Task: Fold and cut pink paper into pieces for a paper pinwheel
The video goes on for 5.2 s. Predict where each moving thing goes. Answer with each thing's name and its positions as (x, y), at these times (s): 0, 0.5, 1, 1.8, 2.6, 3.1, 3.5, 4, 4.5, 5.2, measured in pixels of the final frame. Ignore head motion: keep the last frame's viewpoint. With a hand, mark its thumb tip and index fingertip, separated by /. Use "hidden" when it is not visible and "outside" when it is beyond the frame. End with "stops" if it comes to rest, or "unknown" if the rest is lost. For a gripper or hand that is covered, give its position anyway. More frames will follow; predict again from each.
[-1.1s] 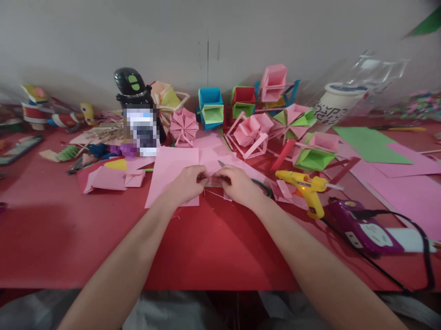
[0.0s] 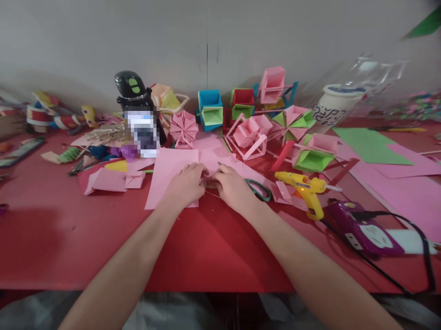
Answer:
small folded pink paper piece: (211, 182) (212, 183) (212, 183) (213, 183) (215, 181) (211, 168) (211, 166) (215, 167) (219, 163) (217, 171)
left hand: (202, 180)/(206, 177) (205, 180)/(206, 177) (202, 181)/(207, 180) (203, 181)/(206, 181) (209, 183)/(211, 186) (203, 170)/(206, 179) (205, 174)/(209, 162) (207, 172)/(213, 168) (212, 176)/(220, 170) (207, 175)/(209, 171)
right hand: (219, 181)/(211, 183) (225, 191)/(219, 192) (229, 191)/(219, 195) (227, 191)/(222, 194) (222, 181)/(214, 185) (220, 170)/(217, 166) (212, 172)/(211, 174) (218, 171)/(221, 182) (221, 170)/(225, 184) (218, 175)/(226, 187)

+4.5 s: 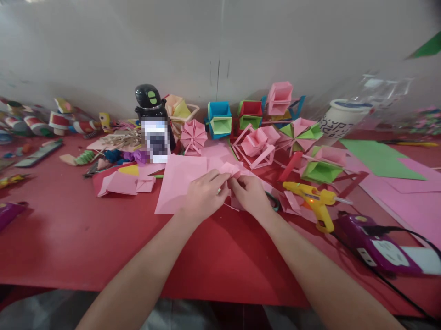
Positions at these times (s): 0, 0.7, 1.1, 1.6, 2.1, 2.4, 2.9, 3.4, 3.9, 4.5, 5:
small folded pink paper piece: (229, 171) (226, 179) (226, 178) (224, 176) (222, 172) (227, 172) (224, 173) (223, 171) (226, 175) (227, 182) (221, 174)
left hand: (222, 184)/(229, 179) (216, 183)/(218, 179) (217, 182)/(221, 176) (223, 189)/(222, 168) (227, 187)/(222, 173) (223, 183)/(224, 167) (220, 168)/(223, 171) (218, 166)/(219, 173) (223, 173)/(223, 177) (231, 176)/(230, 178) (223, 169)/(221, 176)
right hand: (230, 179)/(233, 193) (227, 184)/(234, 195) (230, 182)/(236, 193) (231, 179)/(242, 189) (232, 180)/(233, 181) (234, 185)/(233, 189) (223, 183)/(219, 186) (224, 185)/(217, 185) (234, 176)/(235, 170) (233, 184)/(223, 177) (231, 179)/(233, 170)

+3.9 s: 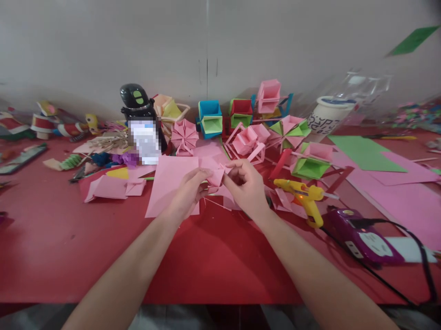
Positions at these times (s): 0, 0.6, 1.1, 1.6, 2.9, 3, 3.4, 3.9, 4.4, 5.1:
small folded pink paper piece: (216, 175) (217, 182) (211, 174) (216, 179) (208, 171) (208, 171) (210, 172) (212, 176) stops
left hand: (213, 173)/(214, 177) (220, 176)/(221, 178) (212, 168)/(211, 176) (215, 170)/(215, 176) (207, 169)/(202, 171) (207, 170)/(202, 171) (209, 170)/(204, 172) (211, 172)/(208, 175) (207, 169)/(207, 180) (210, 171)/(215, 177)
right hand: (224, 176)/(225, 169) (224, 183)/(214, 177) (221, 179)/(223, 169) (209, 187)/(207, 190) (219, 181)/(215, 168) (221, 178)/(216, 170) (214, 183)/(214, 181) (213, 186)/(211, 175) (215, 181)/(213, 169) (213, 188)/(209, 171)

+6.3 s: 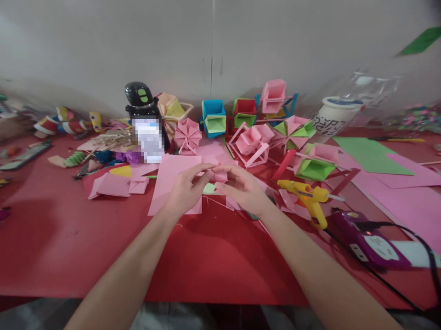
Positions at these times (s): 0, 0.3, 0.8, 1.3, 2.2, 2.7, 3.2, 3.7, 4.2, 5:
left hand: (213, 172)/(217, 167) (214, 173)/(218, 168) (217, 174)/(217, 168) (212, 170)/(213, 165) (212, 175)/(211, 172) (213, 176)/(213, 177) (215, 177)/(213, 177) (214, 176)/(210, 173) stops
right hand: (217, 186)/(213, 172) (220, 180)/(215, 171) (226, 176)/(218, 172) (225, 174)/(215, 170) (220, 176)/(218, 173) (220, 177)/(219, 174) (221, 176)/(218, 174) (221, 176)/(221, 170) (222, 175)/(224, 172) (227, 170)/(228, 162)

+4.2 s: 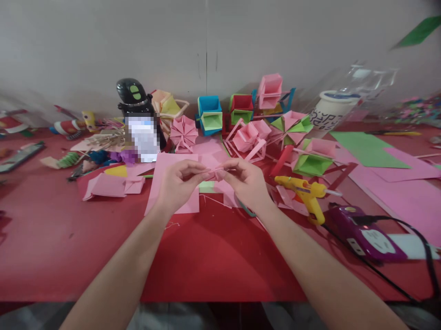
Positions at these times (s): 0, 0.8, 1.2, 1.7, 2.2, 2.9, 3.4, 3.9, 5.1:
small folded pink paper piece: (216, 173) (210, 168) (211, 164) (210, 170) (211, 177) (215, 184) (219, 173) (223, 178) (210, 175)
left hand: (211, 175)/(205, 170) (205, 170)/(203, 172) (207, 169)/(206, 169) (202, 172)/(205, 166) (209, 180)/(213, 174) (211, 177)/(213, 179) (209, 181)/(220, 172) (222, 183)/(215, 168) (209, 187)/(207, 162)
right hand: (219, 172)/(221, 169) (224, 167)/(225, 159) (222, 169)/(217, 164) (220, 171)/(220, 170) (218, 177)/(217, 176) (219, 175)/(219, 176) (220, 176)/(221, 167) (234, 177)/(222, 170) (220, 188)/(205, 170)

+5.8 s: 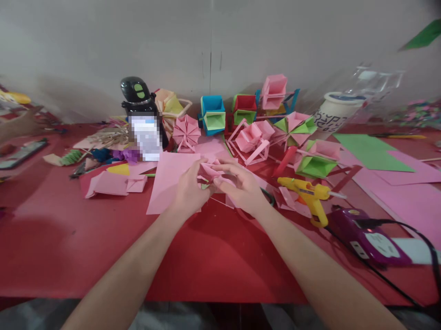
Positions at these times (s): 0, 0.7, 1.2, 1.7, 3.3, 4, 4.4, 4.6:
small folded pink paper piece: (212, 171) (212, 175) (214, 177) (210, 186) (202, 188) (205, 194) (137, 190) hidden
small folded pink paper piece: (136, 184) (136, 184) (136, 184) (136, 184) (147, 176) (204, 186) (139, 184) hidden
left hand: (214, 183)/(211, 161) (207, 170)/(213, 174) (210, 171)/(210, 178) (208, 173)/(210, 179) (152, 174)/(147, 169) (208, 186)/(214, 175) (141, 177)/(147, 175) (141, 176)/(146, 172)
right hand: (216, 181)/(211, 169) (220, 174)/(222, 170) (219, 174)/(219, 172) (211, 183)/(215, 189) (213, 184)/(222, 195) (211, 183)/(218, 192) (211, 185)/(220, 196) (211, 184)/(219, 196)

